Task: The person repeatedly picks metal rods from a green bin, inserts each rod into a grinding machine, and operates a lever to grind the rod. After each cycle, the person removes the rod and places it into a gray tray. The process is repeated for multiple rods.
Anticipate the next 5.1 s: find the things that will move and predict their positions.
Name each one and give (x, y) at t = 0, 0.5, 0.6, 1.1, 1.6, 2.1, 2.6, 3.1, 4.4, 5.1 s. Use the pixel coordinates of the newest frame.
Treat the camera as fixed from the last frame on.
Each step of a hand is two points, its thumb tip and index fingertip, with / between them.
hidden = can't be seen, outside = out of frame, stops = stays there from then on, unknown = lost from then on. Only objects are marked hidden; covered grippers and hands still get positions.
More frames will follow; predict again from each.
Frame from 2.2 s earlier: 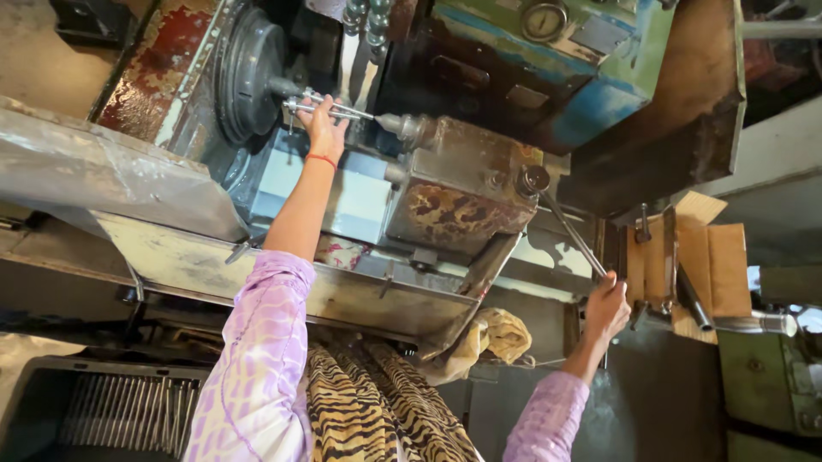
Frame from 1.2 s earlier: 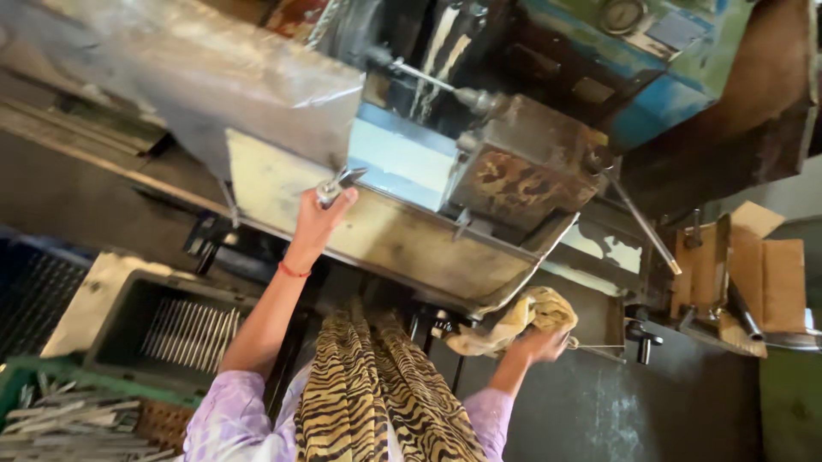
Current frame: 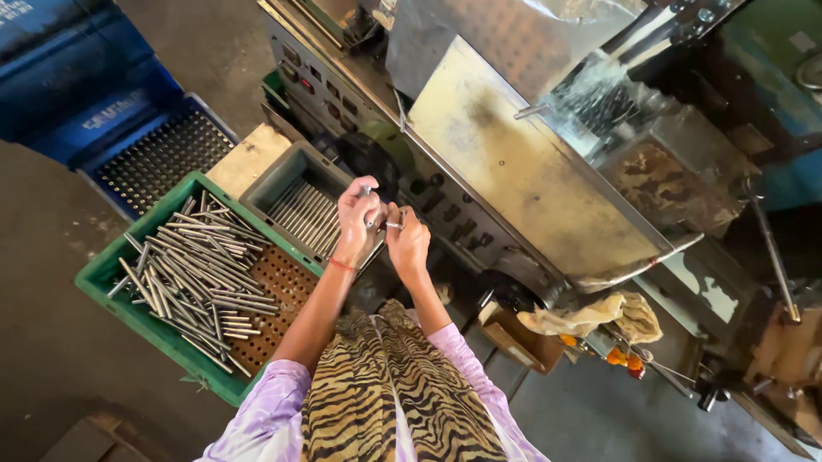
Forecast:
metal rod: (385, 225) (390, 213) (382, 214) (350, 190) (361, 193) (341, 211) (337, 209) (352, 245) hidden hidden
metal rod: hidden hidden hidden hidden hidden hidden hidden hidden (386, 234) (402, 255)
ring-shaped driving dog clamp: (367, 205) (353, 204) (344, 209) (315, 187) (368, 189) (355, 211) (349, 208) (419, 214) (406, 229) (414, 256)
small metal snap gauge: (396, 218) (402, 241) (415, 241) (546, 221) hidden hidden hidden hidden hidden hidden
left hand: (374, 195)/(374, 186) (355, 177)/(353, 175) (342, 174)/(345, 176) (313, 171)/(322, 177) (383, 190)/(376, 195) (367, 195)/(350, 217) (358, 195)/(357, 212) (361, 239)/(368, 226) (402, 239)/(402, 210) (420, 271)/(411, 252)
right hand: (391, 205)/(396, 218) (402, 242)/(406, 243) (419, 235)/(419, 239) (548, 231)/(553, 219) (576, 188)/(575, 184) (393, 209)/(382, 216) (367, 210)/(366, 206) (436, 229)/(438, 223) (427, 239)/(421, 232) (446, 258)/(428, 278)

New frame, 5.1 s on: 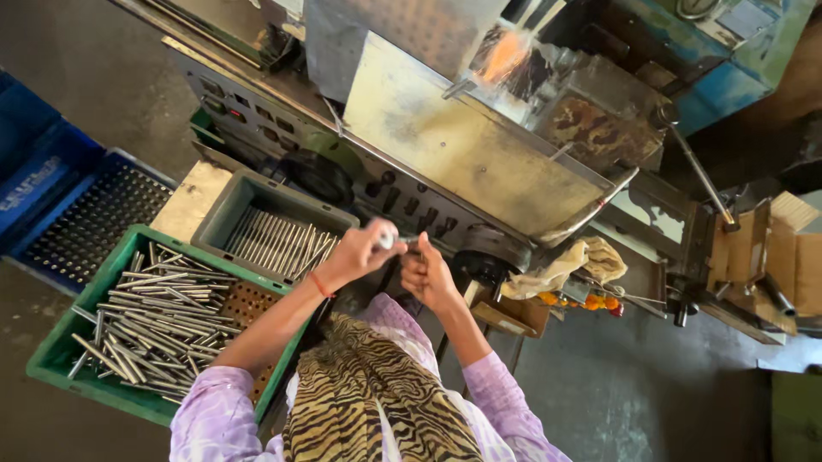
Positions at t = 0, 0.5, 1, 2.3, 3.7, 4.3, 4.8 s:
metal rod: hidden hidden hidden hidden (515, 53) (531, 41) (511, 42)
metal rod: (384, 240) (387, 232) (405, 233) (522, 119) (517, 73) (529, 43) (511, 41)
ring-shaped driving dog clamp: (394, 240) (399, 235) (417, 234) (547, 79) (519, 44) (528, 20) (503, 22)
left hand: (404, 249)/(391, 235) (414, 235)/(403, 230) (426, 237)/(422, 233) (567, 73)/(556, 78) (528, 35)/(516, 29) (547, 27)/(529, 16) (528, 25)/(503, 19)
right hand: (424, 237)/(413, 259) (418, 249)/(423, 244) (433, 258)/(436, 271) (682, 157)/(680, 154) (733, 199)/(719, 220) (739, 198)/(725, 218) (738, 197)/(726, 218)

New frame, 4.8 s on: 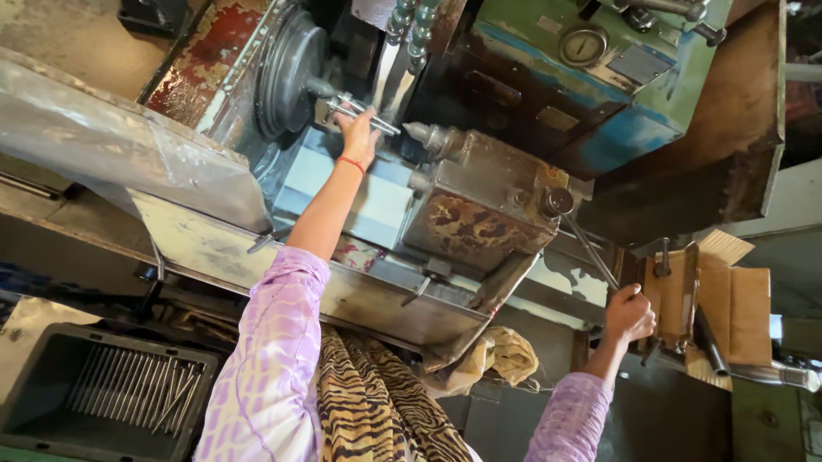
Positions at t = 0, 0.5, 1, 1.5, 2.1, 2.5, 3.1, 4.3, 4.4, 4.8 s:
steel tailstock lever: (592, 254) (592, 261) (602, 273) stops
metal rod: (363, 119) (360, 116) (360, 104) (273, 249) (131, 388) outside (51, 451) hidden hidden hidden
ring-shaped driving dog clamp: (333, 108) (329, 107) (335, 75) (281, 243) (141, 382) (99, 449) (61, 450) (245, 432) (245, 433) (229, 434)
left hand: (377, 100)/(349, 91) (374, 96)/(344, 83) (366, 71)/(352, 71) (302, 251)/(292, 265) (153, 362)/(148, 392) (95, 435)/(85, 461) (59, 432)/(75, 435) outside outside outside
right hand: (639, 277)/(632, 295) (629, 293)/(622, 307) (556, 378)/(547, 383) (492, 390)/(481, 391) (174, 379)/(170, 398) (135, 407)/(147, 425) (68, 446)/(76, 432) (263, 447)/(266, 434) (263, 448)/(267, 435) (246, 448)/(251, 434)

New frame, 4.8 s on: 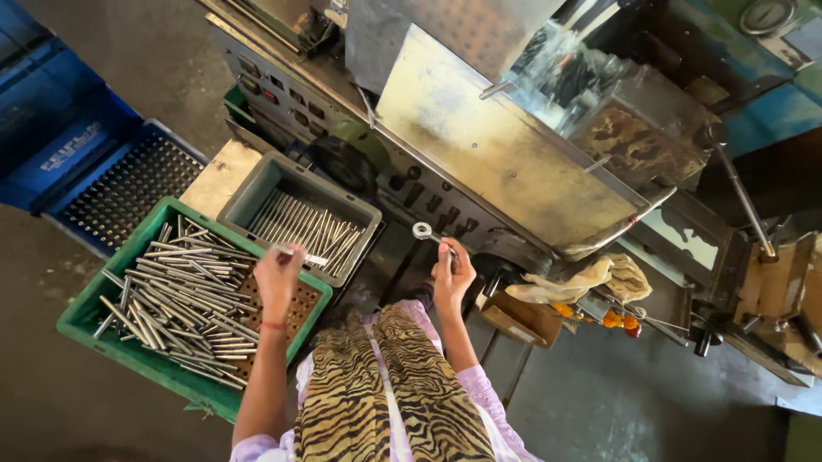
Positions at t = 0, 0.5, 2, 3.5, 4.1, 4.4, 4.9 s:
metal rod: (301, 255) (385, 236) (405, 241) (429, 246) (452, 174) (547, 129) (567, 71)
ring-shaped driving dog clamp: (429, 235) (409, 225) (417, 239) (454, 234) (476, 145) (576, 97) (568, 36)
left hand: (300, 249)/(297, 249) (383, 235)/(387, 242) (429, 247)/(421, 231) (455, 241)/(455, 233) (486, 155)/(483, 148) (582, 108)/(582, 100) (593, 22)/(573, 16)
right hand: (442, 247)/(443, 242) (429, 239)/(427, 232) (441, 258)/(444, 251) (470, 267)/(478, 283) (608, 259)/(626, 259) (607, 258)/(607, 278) (789, 237)/(781, 253)

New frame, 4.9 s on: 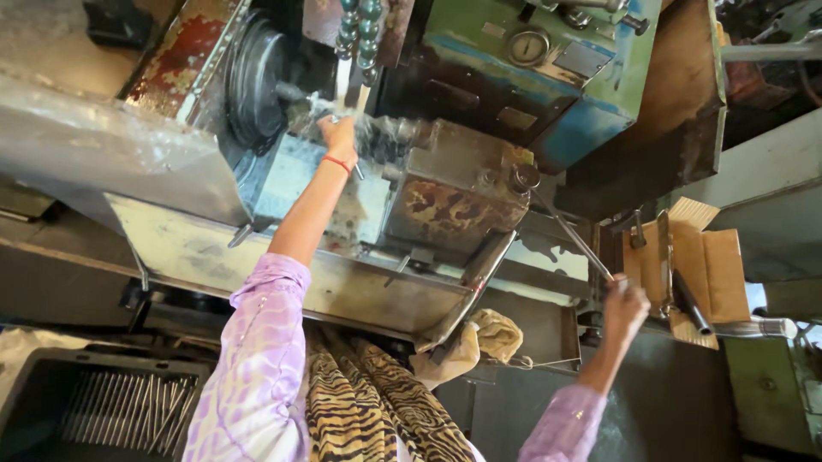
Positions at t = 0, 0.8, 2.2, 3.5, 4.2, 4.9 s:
steel tailstock lever: (578, 239) (566, 225) (563, 224) (560, 231) (569, 240) (569, 240)
metal rod: (344, 110) (344, 110) (350, 120) (315, 113) (305, 150) (138, 355)
metal rod: (351, 154) (348, 155) (361, 135) (340, 110) stops
ring-shaped driving dog clamp: (316, 103) (316, 103) (328, 95) (293, 107) (299, 138) (136, 357)
ring-shaped driving dog clamp: (335, 119) hidden (351, 100) (310, 98) (310, 105) (310, 105)
left hand: (353, 101)/(333, 96) (350, 102)/(346, 108) (361, 94)/(352, 87) (337, 92)/(307, 83) (324, 141)/(323, 155) (155, 343)/(145, 360)
right hand: (617, 268)/(619, 282) (610, 243)/(604, 262) (612, 243)/(603, 262) (598, 252)/(594, 273) (492, 365)/(486, 369) (253, 359)/(249, 360)

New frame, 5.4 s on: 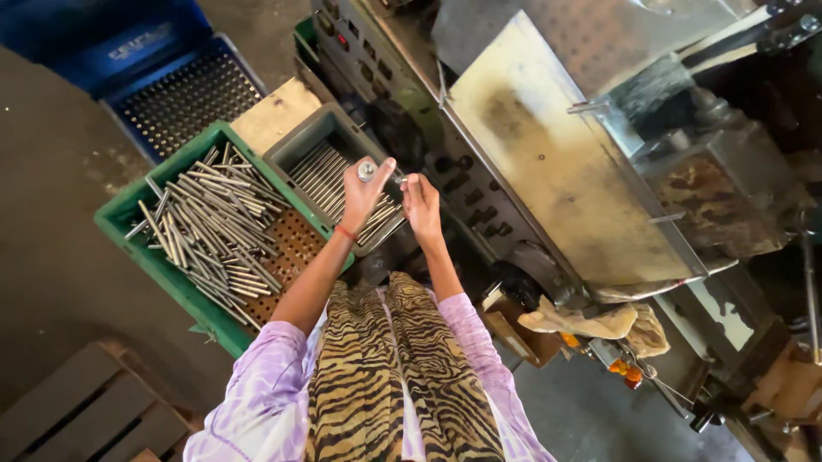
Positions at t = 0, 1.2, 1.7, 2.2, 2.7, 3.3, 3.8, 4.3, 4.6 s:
metal rod: (367, 172) (363, 224) hidden hidden hidden hidden hidden hidden hidden
metal rod: hidden hidden hidden (323, 209) (399, 244) (424, 231) (443, 245) (450, 254) (438, 272)
ring-shaped driving dog clamp: (379, 173) (467, 198) (454, 229) (436, 233) (428, 217) (437, 231) (454, 248) (467, 255) (474, 258)
left hand: (393, 161)/(377, 181) (370, 217)/(369, 212) (248, 295)/(247, 282) (308, 233)/(306, 218) (416, 225)/(423, 202) (441, 243)/(438, 227) (462, 261)/(460, 244) (470, 268)/(475, 253) (478, 266)/(480, 253)
right hand: (413, 167)/(401, 183) (480, 212)/(483, 208) (466, 240)/(467, 236) (445, 242)/(448, 236) (443, 237)/(443, 227) (470, 246)/(446, 253) (466, 271)/(473, 264) (471, 292)/(473, 304) (472, 304)/(493, 321)

